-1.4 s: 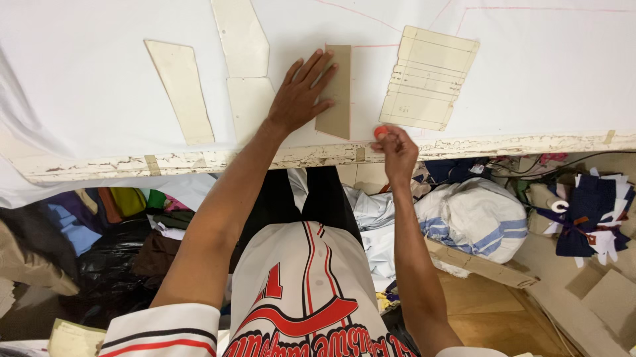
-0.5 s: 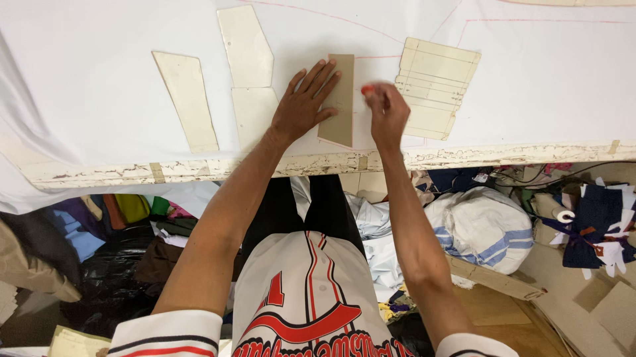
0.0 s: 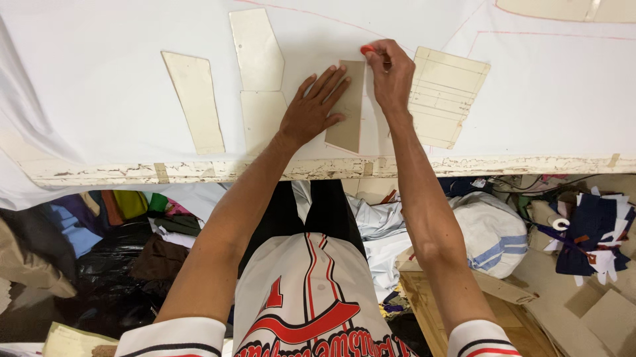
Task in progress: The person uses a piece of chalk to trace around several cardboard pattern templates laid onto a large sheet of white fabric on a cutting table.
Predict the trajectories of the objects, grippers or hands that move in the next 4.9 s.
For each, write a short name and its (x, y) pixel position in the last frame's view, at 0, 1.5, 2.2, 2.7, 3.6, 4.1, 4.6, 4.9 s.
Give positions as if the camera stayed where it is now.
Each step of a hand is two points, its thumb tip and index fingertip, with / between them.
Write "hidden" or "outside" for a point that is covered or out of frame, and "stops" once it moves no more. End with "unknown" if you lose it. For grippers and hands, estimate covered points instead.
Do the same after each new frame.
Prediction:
red tailor's chalk: (367, 50) (390, 71) (362, 150) (343, 164) (278, 156) hidden hidden hidden
brown tapered cardboard template: (348, 106) (346, 107) (367, 114) (375, 116) stops
cream five-sided template: (257, 51) (257, 51) (257, 51) (257, 51) (257, 51) (257, 51) (257, 51) (288, 52)
cream angular cuff template: (262, 121) (262, 121) (262, 121) (262, 121) (262, 121) (262, 121) (278, 127) (291, 126)
left hand: (346, 121)/(348, 79) (345, 119)/(346, 78) (362, 281)/(376, 254) outside (173, 153)/(172, 139) (237, 126)/(229, 91) (268, 117)/(266, 73) (285, 122)/(283, 74)
right hand: (370, 52)/(367, 48) (393, 72)/(390, 74) (363, 151)/(363, 138) (343, 166)/(342, 162) (275, 160)/(280, 151) (284, 132)/(298, 131) (277, 136)/(307, 124) (301, 140)/(313, 112)

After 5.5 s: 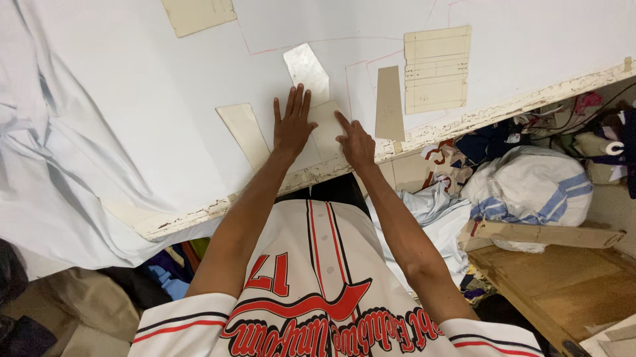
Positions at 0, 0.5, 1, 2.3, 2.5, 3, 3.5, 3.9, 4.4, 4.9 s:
cream folding collar template: (244, 134) (244, 134) (244, 134) (244, 134) (244, 134) (247, 135) (282, 126) (289, 122) (286, 126) (283, 128)
left hand: (319, 125)/(309, 89) (319, 126)/(309, 91) (317, 128)/(309, 92) (296, 107)/(310, 85) (294, 110)/(311, 86) (263, 148)/(236, 150) (287, 142)/(269, 137) (283, 138)/(277, 139) (283, 148)/(282, 147) (276, 147)/(280, 148)
right hand: (337, 138)/(336, 110) (337, 142)/(338, 113) (337, 141)/(339, 113) (337, 143)/(343, 114) (338, 144)/(344, 114) (336, 137)/(345, 119) (321, 152)/(320, 140) (299, 162)/(295, 144) (300, 158)/(302, 141) (286, 153)/(304, 154)

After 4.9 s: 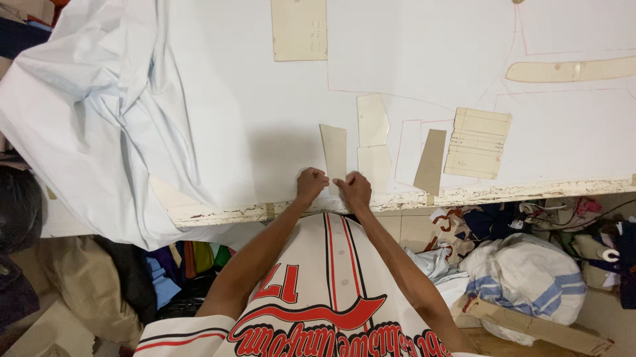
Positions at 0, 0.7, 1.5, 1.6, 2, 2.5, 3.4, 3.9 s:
red tailor's chalk: hidden (427, 229) (422, 230) (419, 229) (403, 209) (380, 180) (337, 129) (352, 75)
cream folding collar template: (335, 157) (425, 197) (420, 198) (418, 196) (414, 190) (362, 145) (298, 104) outside
large cream rectangular template: (299, 28) (300, 24) (319, 148) (323, 145) stops
left hand: (323, 171)/(326, 173) (296, 48)/(264, 42) (314, 186)/(305, 188) (315, 183)/(305, 187) (316, 181)/(299, 179) (329, 160)/(327, 159) (295, 126)/(294, 126) (305, 15)/(302, 16)
right hand: (332, 179)/(347, 184) (415, 219)/(418, 224) (410, 219)/(413, 232) (407, 218)/(412, 232) (406, 211)/(401, 220) (364, 170)/(372, 186) (324, 125)/(317, 120) (343, 68)/(334, 71)

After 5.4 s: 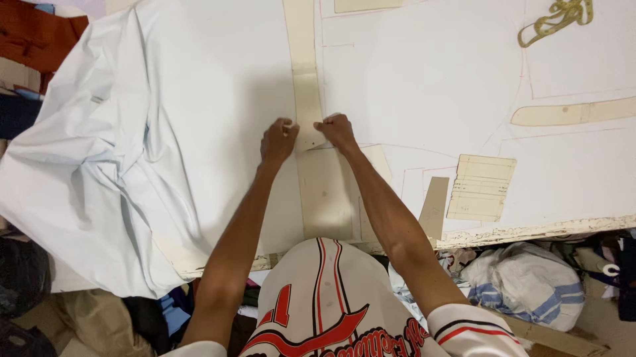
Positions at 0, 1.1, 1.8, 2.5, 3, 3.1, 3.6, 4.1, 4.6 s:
cream folding collar template: (304, 69) (307, 92) (309, 127) stops
left hand: (296, 126)/(289, 124) (296, 205)/(290, 188) (298, 213)/(295, 191) (313, 229)/(308, 201) (314, 229)/(308, 200) (314, 229)/(308, 199) (316, 229)/(310, 199) (340, 231)/(340, 206) (371, 229)/(377, 204)
right hand: (312, 123)/(326, 133) (312, 123)/(323, 128) (340, 138)/(349, 147) (369, 252)/(369, 254) (362, 253)/(361, 255) (364, 256)/(362, 256) (365, 261)/(364, 261) (396, 252)/(392, 250) (395, 241)/(390, 234)

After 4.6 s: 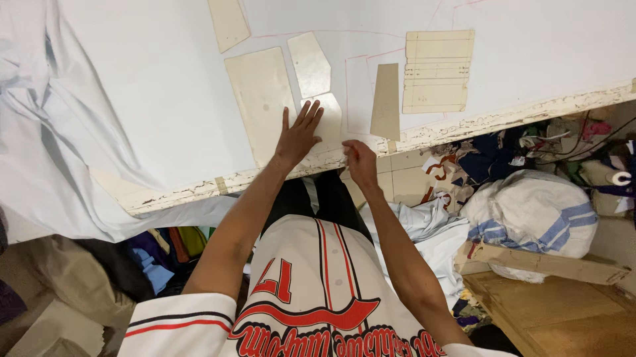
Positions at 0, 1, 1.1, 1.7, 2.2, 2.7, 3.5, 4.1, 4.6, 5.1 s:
red tailor's chalk: hidden hidden hidden hidden hidden hidden (364, 166) (359, 166) (352, 157) (354, 132)
right hand: (349, 148)/(343, 142) (349, 151)/(340, 137) (349, 152)/(341, 138) (348, 151)/(342, 139) (348, 151)/(342, 139) (348, 151)/(343, 138) (362, 166)/(361, 164) (358, 168)/(357, 164) (351, 157)/(350, 156) (354, 134)/(355, 128)

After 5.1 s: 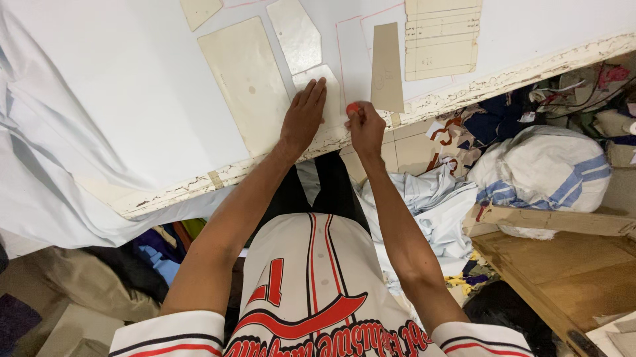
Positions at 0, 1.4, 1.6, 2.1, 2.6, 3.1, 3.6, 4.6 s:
red tailor's chalk: (353, 108) (343, 121) (343, 121) (339, 123) (337, 126) hidden hidden (333, 69)
right hand: (353, 110)/(353, 103) (342, 124)/(343, 121) (342, 125)/(343, 119) (344, 124)/(341, 120) (343, 128)/(339, 124) (330, 134)/(325, 127) (326, 126)/(323, 122) (337, 71)/(335, 60)

